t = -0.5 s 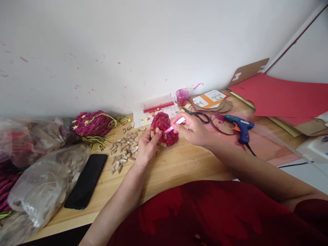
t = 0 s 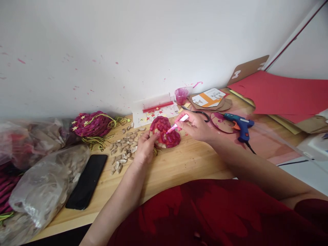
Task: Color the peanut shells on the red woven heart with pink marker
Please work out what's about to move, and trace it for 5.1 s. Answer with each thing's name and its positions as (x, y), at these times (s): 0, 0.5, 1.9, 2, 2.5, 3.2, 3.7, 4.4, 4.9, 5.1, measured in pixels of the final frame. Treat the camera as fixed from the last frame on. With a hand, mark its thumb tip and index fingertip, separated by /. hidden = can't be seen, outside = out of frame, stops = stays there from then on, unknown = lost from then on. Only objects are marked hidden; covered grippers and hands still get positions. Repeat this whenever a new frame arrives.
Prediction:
red peanut-shell heart ornament: (165, 133) (166, 133) (163, 129) (163, 129) (160, 127) (164, 130) (169, 134) stops
pink and white marker: (178, 124) (176, 126) (185, 86) (183, 88) (182, 88) (181, 113) (176, 127) (177, 126) (177, 127) (177, 124)
right hand: (174, 124)/(177, 124) (173, 127)/(176, 127) (183, 87)/(184, 87) (182, 90)/(182, 89) (181, 90)/(183, 90) (177, 105)/(182, 109) (173, 125)/(176, 126) (174, 123)/(177, 124) stops

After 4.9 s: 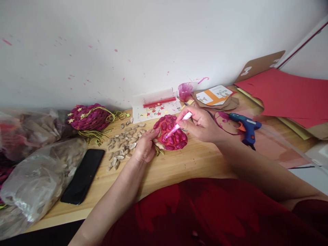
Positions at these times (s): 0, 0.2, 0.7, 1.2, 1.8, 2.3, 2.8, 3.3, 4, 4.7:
right hand: (177, 122)/(179, 122) (177, 121)/(180, 121) (177, 122)/(178, 123) (176, 122)/(179, 122) (178, 119)/(180, 120) (175, 126)/(177, 127) (177, 123)/(179, 124) (176, 125)/(178, 126) (175, 128)/(176, 130) (172, 133)/(174, 133)

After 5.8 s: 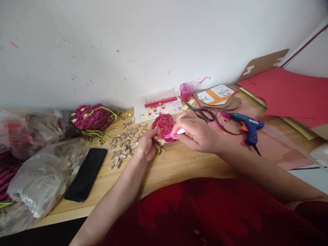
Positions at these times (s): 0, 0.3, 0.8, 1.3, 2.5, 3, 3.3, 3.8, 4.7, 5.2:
red peanut-shell heart ornament: (165, 128) (167, 129) (172, 133) (171, 133) (171, 133) (170, 131) (171, 131) stops
pink and white marker: (175, 133) (178, 129) (181, 126) (182, 125) (181, 125) (182, 123) stops
left hand: (158, 128)/(159, 129) (160, 128)/(161, 128) (162, 130)/(163, 128) (162, 130)/(164, 128) (161, 130)/(163, 126) (162, 128)/(162, 126) (163, 127)/(164, 127) stops
right hand: (173, 135)/(175, 137) (176, 130)/(178, 132) (180, 123)/(181, 123) (180, 123)/(182, 124) (179, 124)/(181, 125) (180, 122)/(182, 123) (182, 119)/(183, 120) (182, 119)/(183, 121) stops

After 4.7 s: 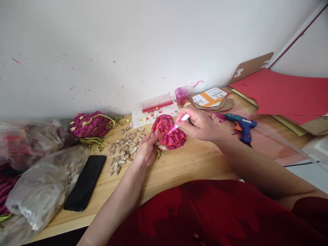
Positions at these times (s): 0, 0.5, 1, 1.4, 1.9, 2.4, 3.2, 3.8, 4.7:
red peanut-shell heart ornament: (168, 133) (168, 132) (165, 130) (165, 129) (165, 128) stops
pink and white marker: (178, 124) (177, 125) (176, 126) (178, 123) (176, 125) (176, 125) (175, 128) stops
right hand: (178, 122)/(179, 124) (176, 124)/(177, 125) (175, 125)/(176, 127) (178, 122)/(179, 123) (175, 125)/(176, 127) (175, 124)/(176, 125) (172, 129)/(175, 130) (170, 131)/(173, 132) (171, 128)/(174, 129)

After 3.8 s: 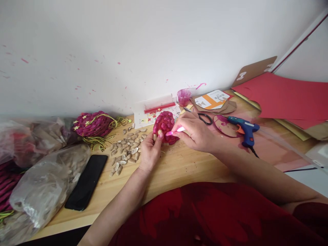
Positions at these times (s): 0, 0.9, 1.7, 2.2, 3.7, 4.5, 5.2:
pink and white marker: (176, 131) (177, 129) (180, 127) (178, 126) (181, 124) (178, 129) (178, 128)
left hand: (164, 133)/(164, 134) (165, 132)/(164, 132) (159, 129)/(157, 129) (160, 130)/(159, 131) (157, 127)/(157, 130) stops
right hand: (173, 132)/(176, 133) (174, 130)/(176, 130) (178, 128)/(179, 129) (177, 126)/(179, 128) (180, 124)/(182, 126) (177, 128)/(178, 130) (179, 128)/(179, 130)

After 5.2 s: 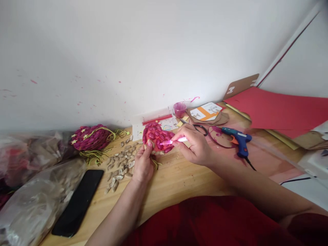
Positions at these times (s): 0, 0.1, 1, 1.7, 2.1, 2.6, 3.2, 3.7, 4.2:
red peanut-shell heart ornament: (157, 137) (159, 138) (164, 141) (170, 142) (167, 139) (160, 133) (157, 133) (161, 136) (164, 137)
pink and white marker: (174, 141) (180, 132) (181, 102) (180, 102) (180, 103) (190, 97) (175, 128) (172, 141) (174, 140)
left hand: (154, 140)/(154, 141) (153, 140)/(153, 143) (163, 145)/(164, 147) (161, 146)/(160, 146) (160, 143)/(159, 146) (160, 142)/(158, 144) (163, 145)/(163, 150) (164, 147)/(164, 149) (165, 150)/(164, 154)
right hand: (175, 141)/(175, 143) (180, 132)/(180, 134) (180, 106)/(180, 104) (179, 106)/(180, 105) (178, 106)/(180, 105) (188, 93)/(190, 94) (173, 126)/(176, 127) (171, 141)/(171, 141) (172, 140)/(173, 141)

